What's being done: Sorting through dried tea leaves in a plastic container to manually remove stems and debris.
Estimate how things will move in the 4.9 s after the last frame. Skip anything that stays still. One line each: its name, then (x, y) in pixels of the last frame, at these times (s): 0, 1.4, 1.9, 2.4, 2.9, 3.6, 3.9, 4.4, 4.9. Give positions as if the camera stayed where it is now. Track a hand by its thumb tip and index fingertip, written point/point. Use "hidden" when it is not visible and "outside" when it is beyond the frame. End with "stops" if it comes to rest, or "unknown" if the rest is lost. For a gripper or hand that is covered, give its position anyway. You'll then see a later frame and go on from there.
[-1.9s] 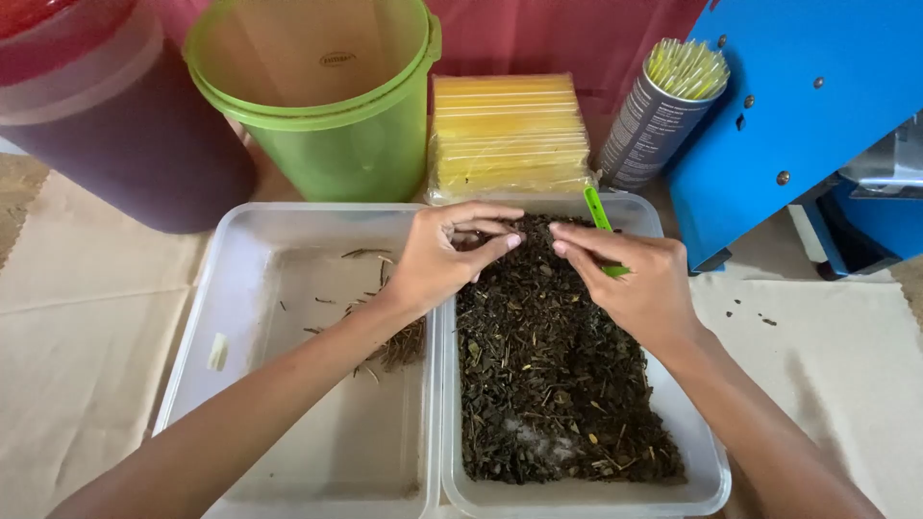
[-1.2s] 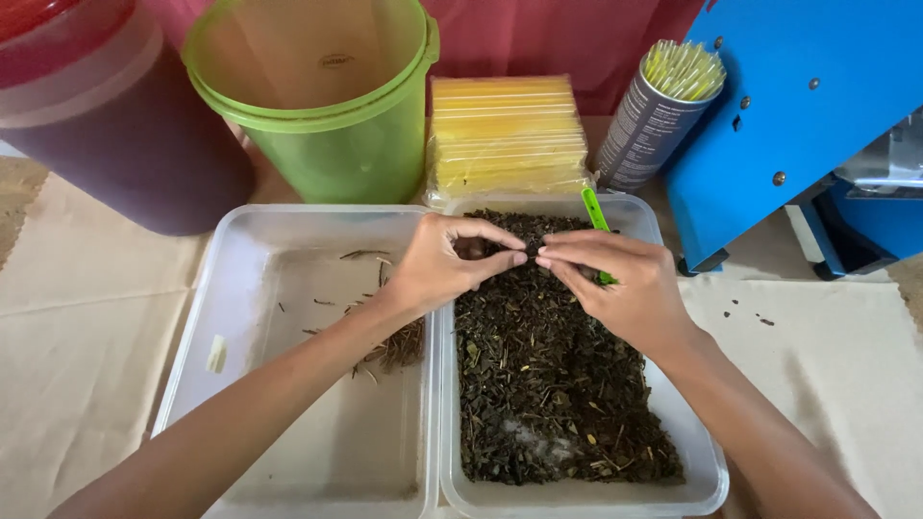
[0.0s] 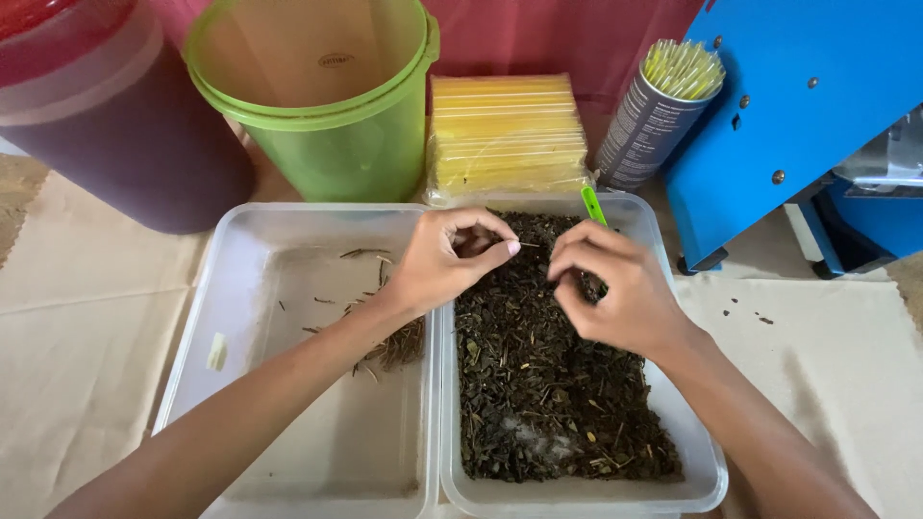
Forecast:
right hand: (558, 272)/(546, 280) (570, 240)/(554, 224) (567, 242)/(548, 228) (563, 247)/(547, 242) (575, 248)/(532, 222) (572, 237)/(553, 224) (551, 263)/(552, 247) (571, 237)/(563, 229) (569, 250)/(554, 230)

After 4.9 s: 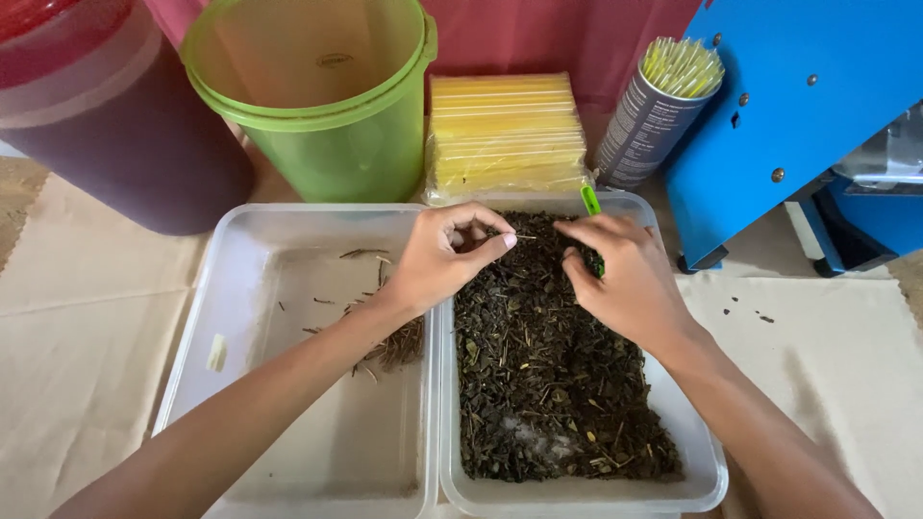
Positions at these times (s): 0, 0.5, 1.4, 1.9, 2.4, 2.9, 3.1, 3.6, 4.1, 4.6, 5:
thin pale tea stem: (525, 236) (525, 236) (525, 235) (529, 238) (536, 257) (535, 277) (535, 274) (519, 260) (373, 311) hidden hidden
left hand: (510, 238)/(515, 228) (510, 238)/(516, 227) (511, 234)/(515, 224) (513, 236)/(522, 226) (519, 255)/(527, 247) (528, 276)/(534, 264) (530, 274)/(532, 266) (518, 256)/(525, 250) (370, 316)/(379, 303) (408, 293)/(419, 280) (494, 277)/(503, 271)
right hand: (569, 248)/(554, 228) (552, 249)/(542, 245) (572, 222)/(558, 216) (535, 261)/(538, 260) (533, 270)/(546, 278) (533, 281)/(546, 284) (522, 283)/(542, 280) (517, 272)/(521, 270) (385, 323)/(394, 316) (422, 299)/(431, 288) (504, 294)/(502, 273)

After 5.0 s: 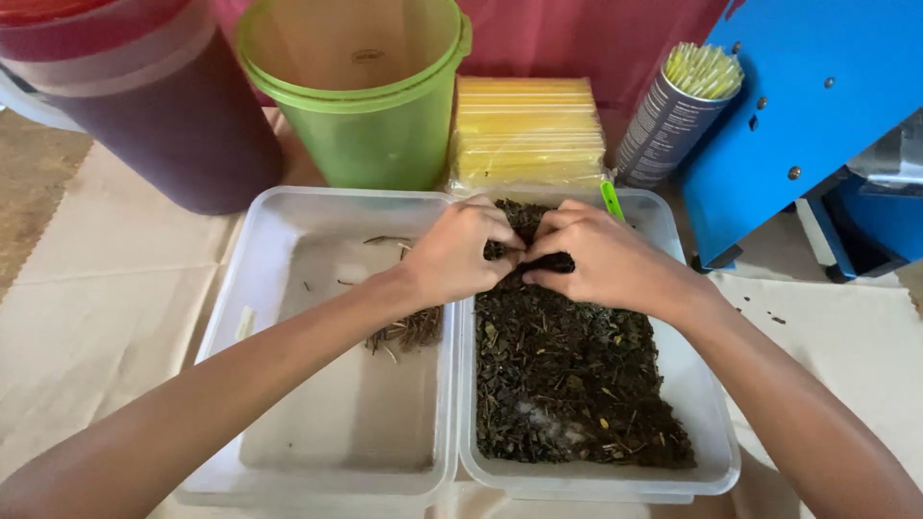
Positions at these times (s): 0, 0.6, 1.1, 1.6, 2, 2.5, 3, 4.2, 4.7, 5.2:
green plastic spoon: (614, 208) (620, 228) (624, 241) (632, 196) (611, 230) (616, 212) (583, 182) (607, 272) (596, 349) (567, 312)
left hand: (515, 260)/(523, 255) (534, 218)/(543, 217) (553, 272)/(563, 261) (524, 227)/(529, 221) (519, 201)/(525, 204) (510, 192)/(509, 203) (532, 222)/(532, 226) stops
right hand: (524, 276)/(522, 258) (547, 242)/(542, 232) (594, 229)/(622, 234) (622, 177)/(621, 173) (610, 230)/(591, 183) (602, 202)/(605, 187) (596, 196)/(585, 175) (600, 279)/(594, 279) (575, 374)/(542, 359) (556, 340)/(553, 344)

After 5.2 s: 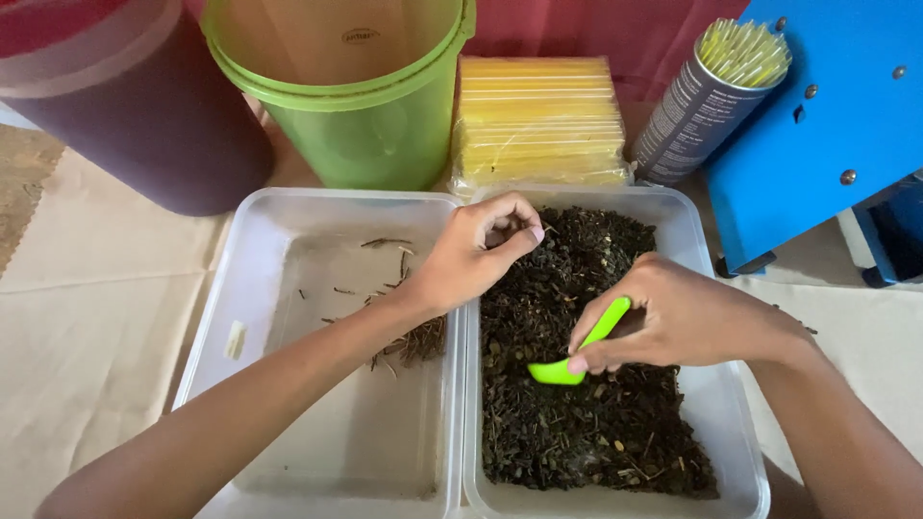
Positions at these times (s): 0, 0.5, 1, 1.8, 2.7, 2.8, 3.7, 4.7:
green plastic spoon: (584, 346) (614, 341) (546, 444) (609, 297) (683, 332) (677, 335) (611, 294) (640, 312)
right hand: (570, 368)/(566, 368) (630, 362)/(603, 343) (553, 446)/(525, 451) (622, 297)/(605, 299) (661, 331)/(681, 336) (655, 335)/(670, 337) (593, 288)/(593, 229) (596, 258)/(579, 237)

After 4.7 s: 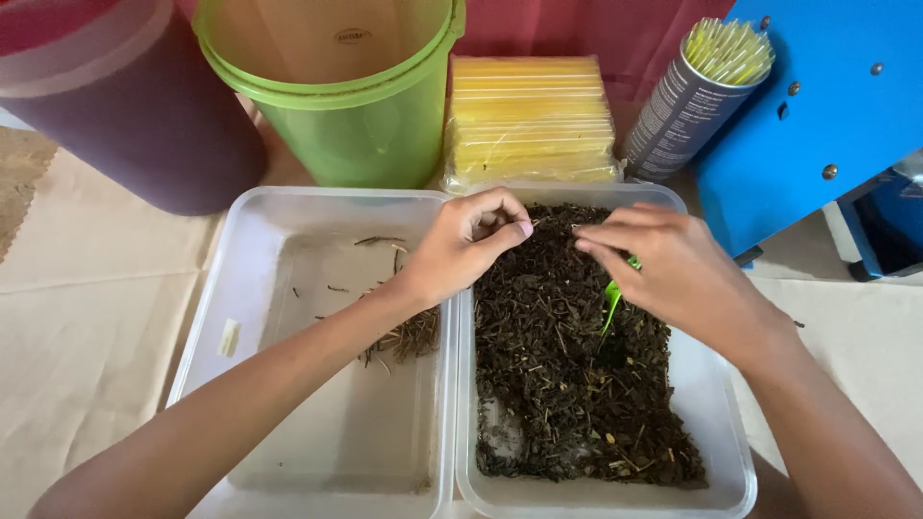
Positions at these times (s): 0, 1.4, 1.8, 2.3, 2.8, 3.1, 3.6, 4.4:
small bunch of brown tea stems: (535, 223) (535, 230) (536, 231) (536, 229) (536, 230) (537, 229) (536, 230) (554, 236)
left hand: (529, 230)/(532, 231) (530, 233)/(534, 237) (529, 234)/(533, 233) (529, 233)/(534, 232) (530, 233)/(534, 236) (530, 236)/(533, 239) (531, 234)/(532, 240) (544, 244)/(550, 236)
right hand: (587, 253)/(570, 233) (585, 247)/(568, 233) (553, 308)/(546, 262) (568, 269)/(548, 246) (571, 253)/(550, 225) (574, 245)/(559, 236) (586, 232)/(570, 214) (570, 247)/(572, 229)

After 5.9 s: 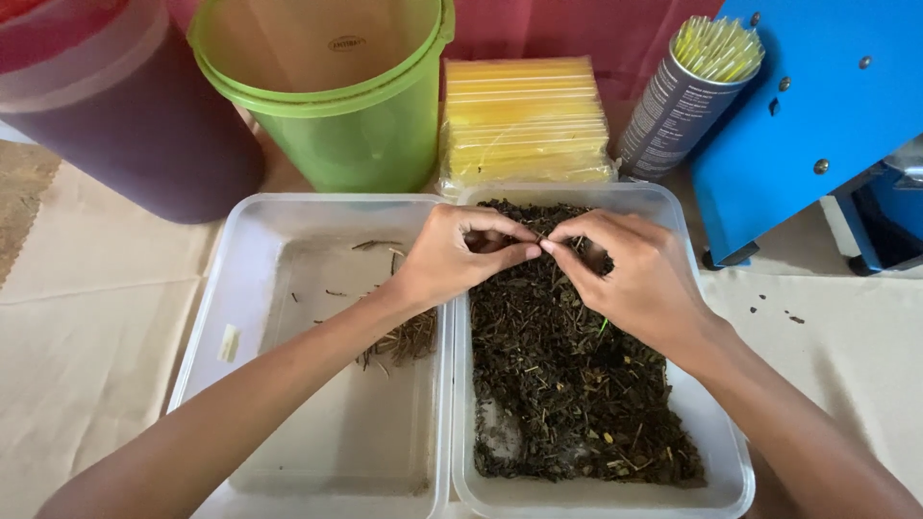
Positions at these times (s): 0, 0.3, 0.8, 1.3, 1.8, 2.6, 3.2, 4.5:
green plastic spoon: (606, 323) (606, 323) (606, 323) (606, 323) (606, 323) (606, 323) (606, 323) (647, 271)
small bunch of brown tea stems: (541, 242) (535, 246) (535, 251) (532, 258) (531, 253) (388, 291) hidden hidden
left hand: (541, 248)/(541, 238) (538, 257)/(530, 236) (537, 257)/(536, 244) (540, 267)/(535, 256) (524, 259)/(527, 246) (382, 300)/(388, 286) (447, 272)/(453, 266) (567, 265)/(576, 258)
right hand: (550, 243)/(548, 238) (548, 249)/(545, 242) (551, 250)/(540, 247) (546, 261)/(532, 254) (546, 254)/(540, 247) (402, 290)/(406, 291) (481, 259)/(488, 250) (619, 256)/(625, 237)

